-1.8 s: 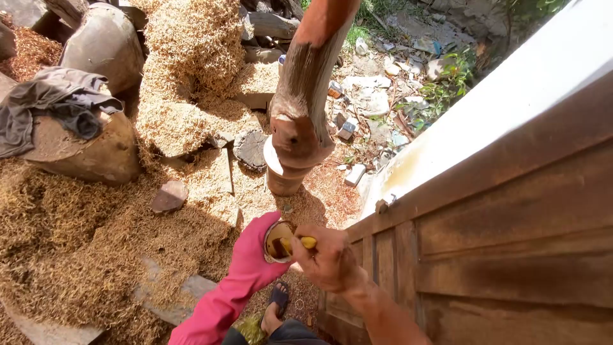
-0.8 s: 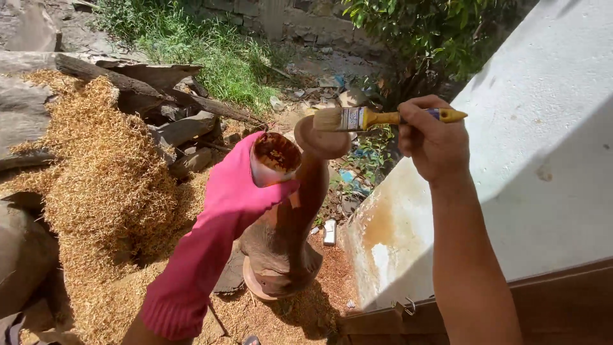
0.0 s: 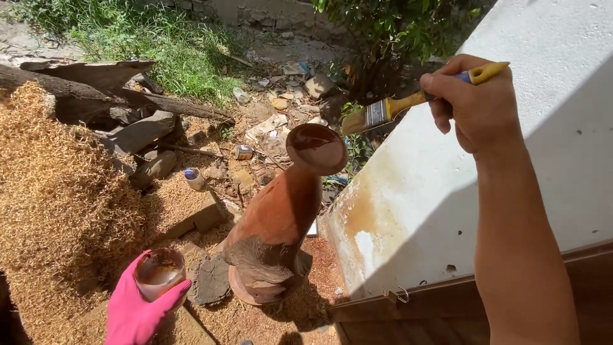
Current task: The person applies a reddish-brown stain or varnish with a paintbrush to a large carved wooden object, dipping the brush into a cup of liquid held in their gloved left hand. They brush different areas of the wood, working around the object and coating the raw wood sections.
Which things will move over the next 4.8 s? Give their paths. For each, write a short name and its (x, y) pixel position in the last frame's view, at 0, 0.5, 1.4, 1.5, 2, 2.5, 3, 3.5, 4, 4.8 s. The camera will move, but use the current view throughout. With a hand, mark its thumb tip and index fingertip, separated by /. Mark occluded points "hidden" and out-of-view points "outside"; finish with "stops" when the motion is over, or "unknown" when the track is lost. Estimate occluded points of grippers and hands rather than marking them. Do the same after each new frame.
yellow-handled paintbrush: (412, 100) (373, 153) (370, 120) (396, 118) (443, 162) (314, 231) (344, 213) (314, 271) (377, 164) (321, 212)
small plastic cup of varnish: (160, 275) (195, 273) (199, 282) (200, 284) (207, 285) (214, 297) (216, 303) (215, 313) (229, 308) outside
left hand: (186, 284)/(142, 258) (220, 284)/(187, 255) (222, 292)/(194, 264) (223, 293)/(193, 262) (230, 299)/(195, 265) (239, 307)/(201, 274) (239, 314)/(206, 285) (239, 324)/(207, 296) (258, 314)/(231, 313) outside/(208, 335)
right hand: (425, 81)/(433, 91) (348, 161)/(359, 161) (384, 93)/(392, 104) (403, 99)/(411, 109) (459, 165)/(460, 162) (319, 263)/(321, 253) (353, 240)/(346, 232) (321, 307)/(320, 292) (386, 182)/(391, 176) (326, 240)/(330, 229)

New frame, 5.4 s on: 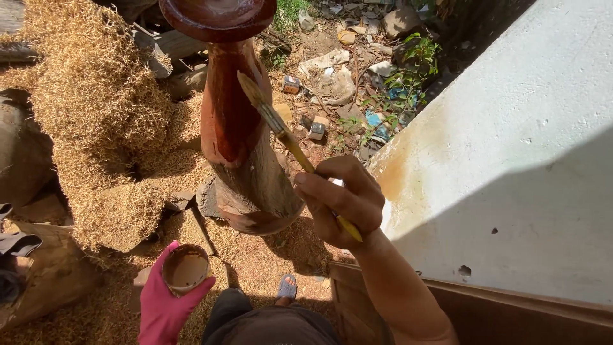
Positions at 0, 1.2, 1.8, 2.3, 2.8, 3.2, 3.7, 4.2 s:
yellow-handled paintbrush: (295, 149) (243, 240) (321, 210) (320, 208) (318, 207) (323, 197) (327, 173) (331, 149)
small plastic cup of varnish: (186, 268) (168, 278) (198, 189) (254, 92) (259, 100) (230, 109) (199, 140) (197, 182)
large carved wooden vase: (238, 125) (238, 125) (238, 125) (284, 125) (280, 137) (266, 138) (264, 148) (283, 156)
left hand: (213, 280)/(173, 247) (187, 291)/(160, 254) (212, 208)/(194, 166) (267, 107)/(245, 74) (268, 116)/(259, 88) (244, 126)/(232, 97) (220, 150)/(183, 126) (219, 181)/(172, 173)
right hand: (296, 193)/(290, 186) (251, 265)/(236, 255) (318, 209)/(323, 203) (314, 208)/(320, 206) (311, 209)/(317, 209) (318, 197)/(326, 193) (331, 158)/(325, 148) (330, 138)/(320, 131)

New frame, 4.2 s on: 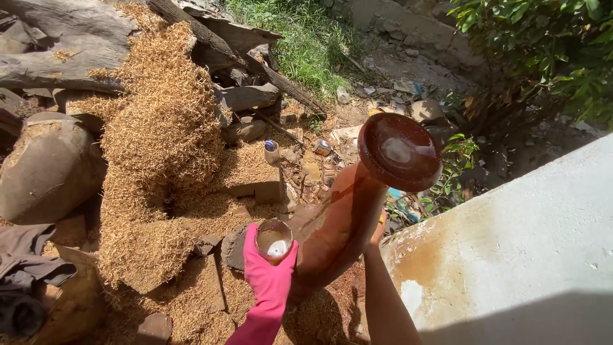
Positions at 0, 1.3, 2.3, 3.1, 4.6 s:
yellow-handled paintbrush: (381, 219) (523, 213) (514, 288) (484, 255) (434, 293)
small plastic cup of varnish: (273, 241) (242, 291) (217, 307) (229, 301) (222, 301)
left hand: (296, 244)/(249, 226) (269, 310)/(236, 287) (248, 324)/(211, 287) (258, 303)/(230, 278) (243, 317)/(213, 283)
right hand: (382, 208)/(372, 199) (523, 245)/(507, 221) (503, 313)/(518, 301) (475, 294)/(502, 294) (468, 330)/(465, 314)

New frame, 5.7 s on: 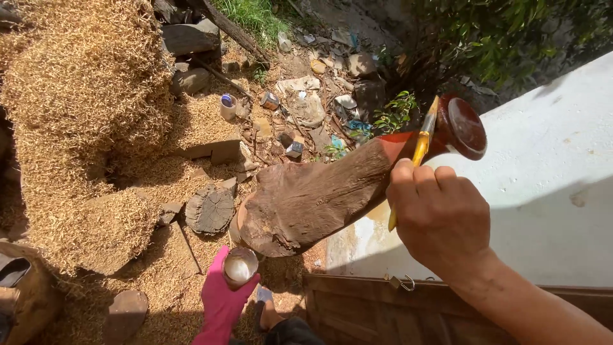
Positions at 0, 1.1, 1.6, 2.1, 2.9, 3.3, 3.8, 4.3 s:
yellow-handled paintbrush: (420, 153) (522, 155) (571, 134) (443, 157) (408, 235) (407, 223) (433, 181) (331, 189)
small plastic cup of varnish: (239, 266) hidden hidden (214, 273) (225, 278) (229, 279) (235, 279) (218, 291)
right hand: (401, 185)/(404, 169) (525, 147)/(533, 151) (579, 135)/(569, 137) (441, 191)/(436, 171) (420, 265)/(411, 237) (406, 253)/(404, 237) (422, 182)/(432, 183) (332, 197)/(334, 194)

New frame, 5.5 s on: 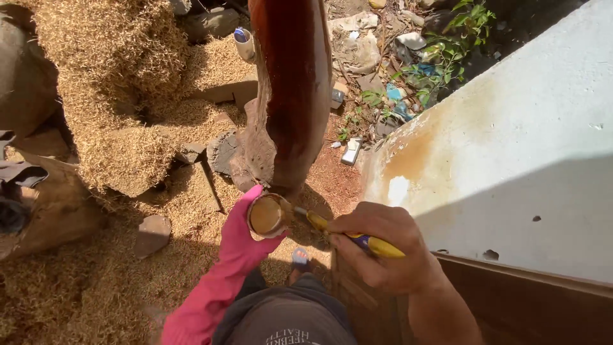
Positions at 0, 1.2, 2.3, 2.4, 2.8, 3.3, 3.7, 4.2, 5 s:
yellow-handled paintbrush: (330, 228) (324, 151) (310, 201) (309, 182) (310, 199) (310, 177) (298, 218) (338, 189) (355, 164)
small plastic cup of varnish: (268, 217) (215, 214) (194, 270) (198, 272) (187, 287) (181, 294) (180, 295) (211, 281) (236, 262)
left hand: (287, 236)/(259, 191) (246, 222)/(209, 205) (226, 274)/(182, 254) (230, 278)/(187, 255) (218, 294)/(176, 268) (208, 301)/(165, 275) (211, 303)/(167, 276) (241, 289)/(196, 261) (265, 269)/(226, 241)
right hand: (340, 233)/(336, 220) (340, 157)/(338, 158) (318, 195)/(315, 200) (314, 176)/(310, 181) (310, 213)/(307, 206) (320, 187)/(315, 180) (299, 222)/(296, 219) (346, 200)/(339, 194) (367, 174)/(358, 169)

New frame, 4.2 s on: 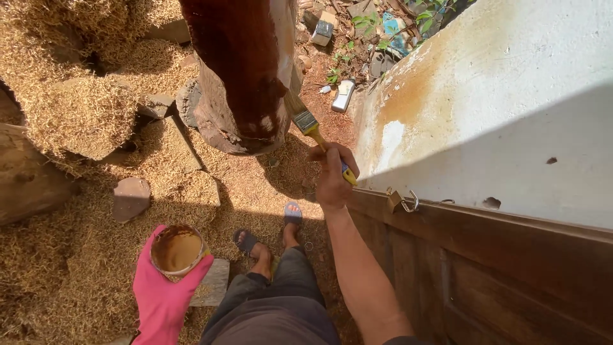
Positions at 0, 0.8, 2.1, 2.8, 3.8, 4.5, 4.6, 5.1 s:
yellow-handled paintbrush: (319, 139) (337, 107) (281, 13) (297, 40) (339, 61) (249, 132) (272, 167) (248, 209)
small plastic cup of varnish: (177, 251) (202, 230) (160, 135) hidden (136, 128) (189, 212) (203, 216) (238, 223)
large carved wooden vase: (241, 67) (241, 67) (199, 40) (190, 37) (194, 82) stops
left hand: (211, 258)/(159, 231) (236, 235)/(191, 207) (177, 141)/(156, 135) (161, 78)/(146, 73) (175, 131)/(108, 117) (223, 217)/(164, 196) (233, 222)/(179, 197) (260, 234)/(219, 199)
right hand: (329, 152)/(321, 145) (351, 118)/(340, 113) (290, 16)/(279, 14) (294, 49)/(293, 43) (353, 91)/(349, 71) (267, 150)/(258, 141) (284, 179)/(277, 171) (270, 231)/(246, 187)

